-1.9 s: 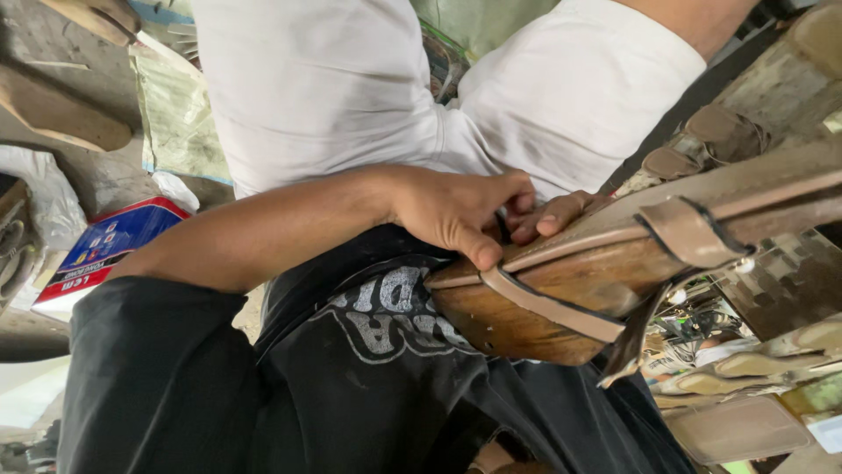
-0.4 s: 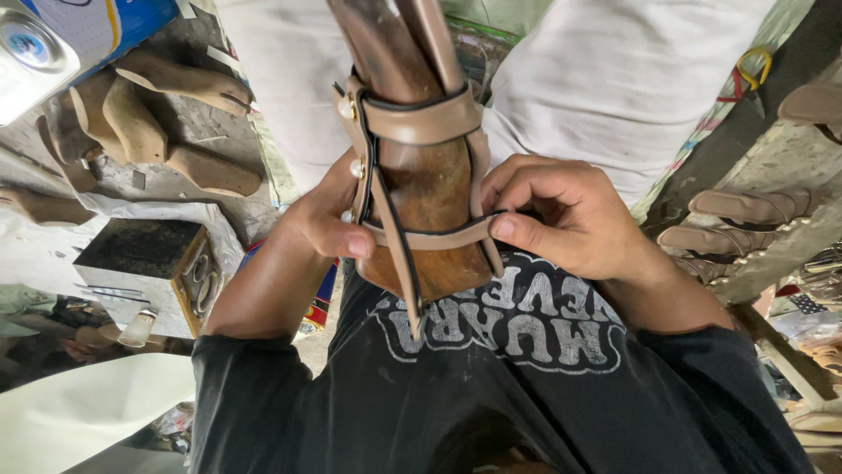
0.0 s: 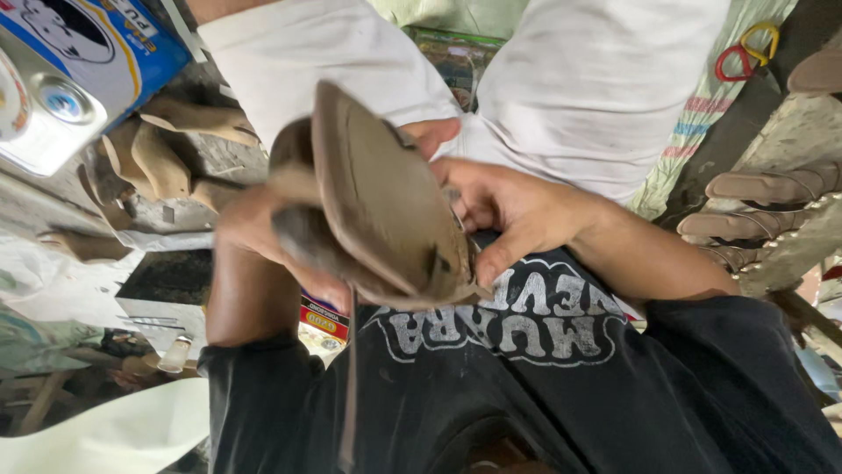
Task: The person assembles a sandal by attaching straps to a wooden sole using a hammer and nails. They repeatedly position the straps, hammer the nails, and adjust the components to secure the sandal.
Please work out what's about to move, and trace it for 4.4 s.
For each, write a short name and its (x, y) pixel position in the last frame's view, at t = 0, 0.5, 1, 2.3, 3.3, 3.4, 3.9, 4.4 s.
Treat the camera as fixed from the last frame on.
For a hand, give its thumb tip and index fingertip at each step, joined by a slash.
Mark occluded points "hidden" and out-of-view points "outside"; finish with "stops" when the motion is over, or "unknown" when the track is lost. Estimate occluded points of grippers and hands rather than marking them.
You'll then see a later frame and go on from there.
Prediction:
wooden shoe last: (309, 217) (398, 185) (484, 154) (563, 233) (390, 176) (393, 182) (420, 93) hidden
tan sandal with pearl-studded straps: (388, 204) (439, 87) (463, 103) (584, 187) (408, 143) (406, 149) (497, 22) outside
left hand: (363, 268)/(410, 176) (453, 188)/(424, 78) (406, 85)/(524, 81) (518, 192)/(627, 133) (359, 193)/(390, 80) (357, 220)/(408, 96) (388, 127)/outside outside
right hand: (493, 270)/(421, 193) (486, 171)/(482, 142) (650, 9)/outside (733, 108)/(679, 41) (492, 155)/(498, 143) (479, 173)/(484, 150) (519, 91)/(479, 16) outside

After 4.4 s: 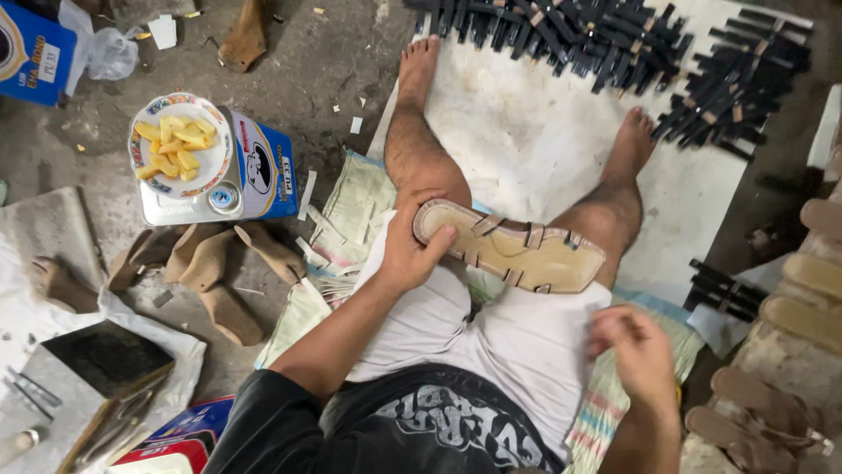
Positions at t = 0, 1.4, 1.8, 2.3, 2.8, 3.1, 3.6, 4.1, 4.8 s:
cobbler's hammer: hidden (666, 313) (571, 311) (639, 328) (618, 307) (625, 293) (620, 307) (631, 409) (570, 370)
left hand: (450, 230)/(440, 196) (473, 218)/(467, 196) (462, 227)/(455, 205) (461, 231)/(454, 208) (459, 229)/(452, 207) (459, 225)/(453, 205) (461, 220)/(455, 201) (458, 218)/(453, 200) (471, 227)/(463, 208)
right hand: (599, 323)/(588, 319) (659, 323)/(682, 300) (588, 347)/(587, 325) (619, 335)/(624, 311) (620, 337)/(632, 306) (631, 331)/(648, 293) (615, 335)/(615, 304) (613, 398)/(611, 370) (546, 351)/(548, 320)

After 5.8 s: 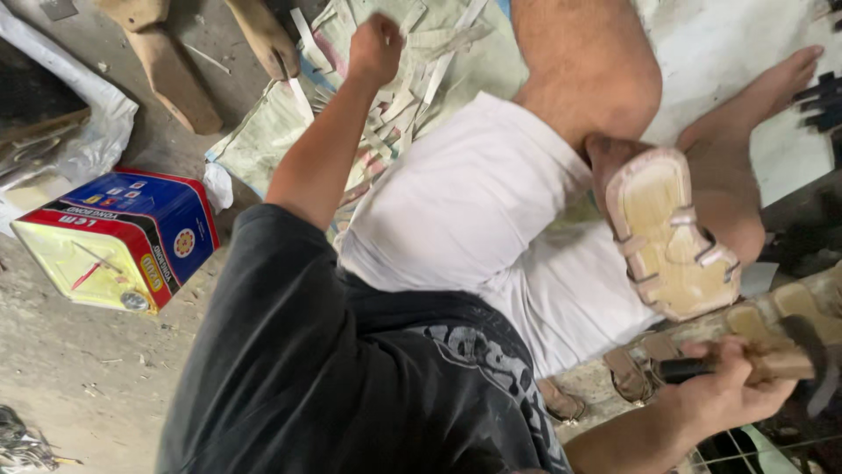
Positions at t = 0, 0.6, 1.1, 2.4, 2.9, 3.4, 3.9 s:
wooden shoe last: (608, 165) (608, 165) hidden hidden hidden hidden (606, 267)
tan sandal with pearl-studded straps: (668, 234) (668, 234) (668, 234) (615, 246) (657, 296) (643, 298) (613, 259)
cobbler's hammer: (770, 365) (765, 373) (692, 375) (630, 359) (623, 308) hidden hidden
pale flat reinforcing strip: hidden (440, 6) (622, 310) (597, 240) (612, 258) hidden hidden
right hand: (734, 353)/(765, 346) (750, 346)/(756, 344) (632, 330)/(671, 340) (617, 359)/(613, 345) (615, 303)/(612, 301) (578, 249)/(580, 240) (567, 351)/(661, 344)

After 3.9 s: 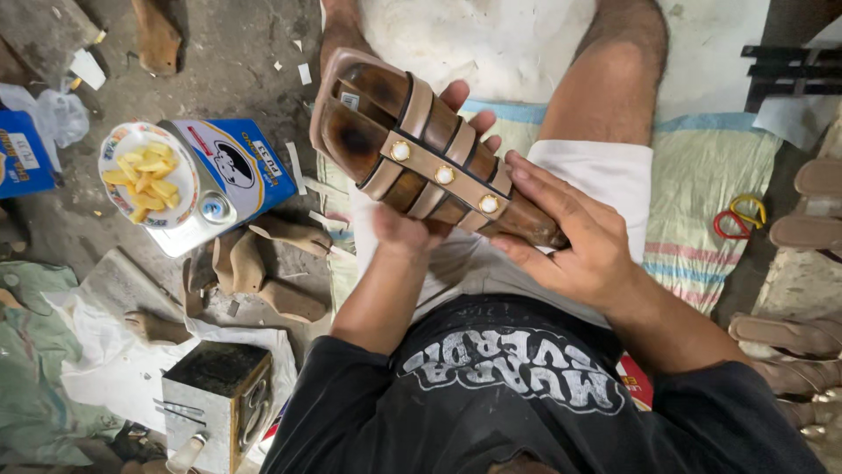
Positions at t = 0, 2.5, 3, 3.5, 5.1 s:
wooden shoe last: (428, 165) (512, 270) (512, 270) (503, 209) (499, 239)
tan sandal with pearl-studded straps: (428, 155) outside stops
tan sandal sole: hidden hidden (810, 91) (320, 140) (519, 119)
left hand: (370, 206)/(421, 94) (444, 165)/(453, 151) (489, 177)/(507, 133) (273, 195)/(345, 121) (514, 170)/(505, 130)

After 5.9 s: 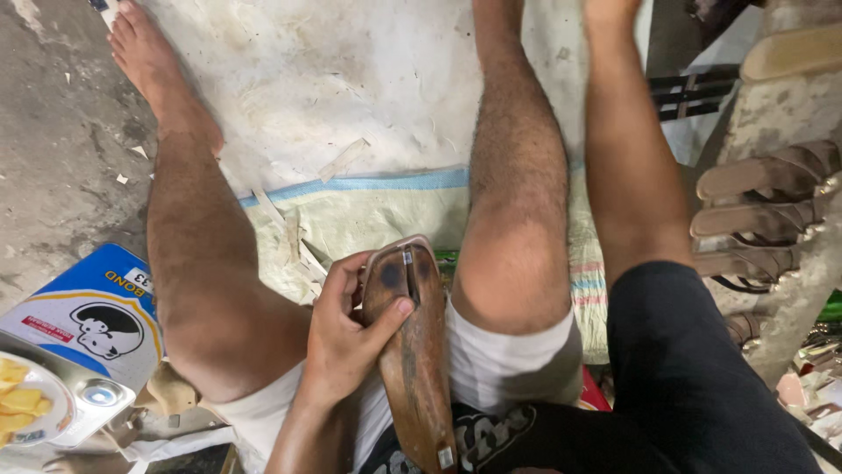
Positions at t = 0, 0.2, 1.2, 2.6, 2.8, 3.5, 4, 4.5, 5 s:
wooden shoe last: (412, 355) (412, 380) (426, 453) (435, 460) (434, 463) outside outside outside outside
tan sandal sole: (399, 242) (398, 271) (401, 408) (410, 420) (410, 425) (406, 464) outside (504, 465) outside
tan three-band strap upper with pearls: hidden (709, 66) (622, 366) outside outside outside outside outside outside
left hand: (406, 305)/(378, 259) (402, 334)/(375, 284) (423, 472)/(393, 395) outside/(405, 443) outside/(407, 451) outside/(398, 473) outside outside outside

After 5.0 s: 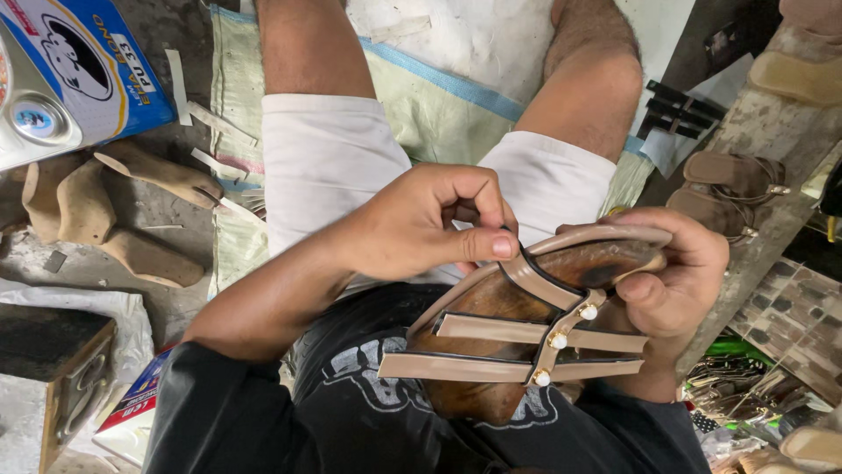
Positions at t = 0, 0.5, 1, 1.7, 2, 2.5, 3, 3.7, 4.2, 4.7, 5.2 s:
wooden shoe last: (526, 329) (498, 270) (481, 243) (464, 244) (474, 254) (513, 269) (591, 318) (575, 394) (449, 232) (369, 255) (355, 281)
tan sandal sole: (553, 245) (541, 166) (506, 125) (491, 126) (497, 132) (464, 236) (570, 271) (626, 317) (470, 102) (405, 207) (367, 229)
tan three-band strap upper with pearls: (558, 340) (525, 278) (489, 250) (473, 248) (492, 246) (548, 228) (629, 306) (605, 406) (442, 215) (347, 254) (330, 282)
left hand: (497, 248)/(483, 234) (458, 230)/(480, 206) (435, 304)/(446, 233) (430, 273)/(440, 231) (449, 273)/(448, 228) (424, 251)/(425, 261) (452, 307)/(449, 316) (459, 358)/(510, 299) (425, 266)/(438, 207) (328, 288)/(378, 225) (313, 341)/(396, 260)
right hand: (636, 289)/(615, 226) (586, 213)/(569, 171) (631, 295)/(609, 288) (507, 298)/(500, 272) (505, 294)/(506, 303) (555, 290)/(536, 262) (590, 308)/(571, 279) (567, 319)/(552, 292) (471, 284)/(479, 282) (454, 296)/(455, 305) (428, 329)/(439, 322)

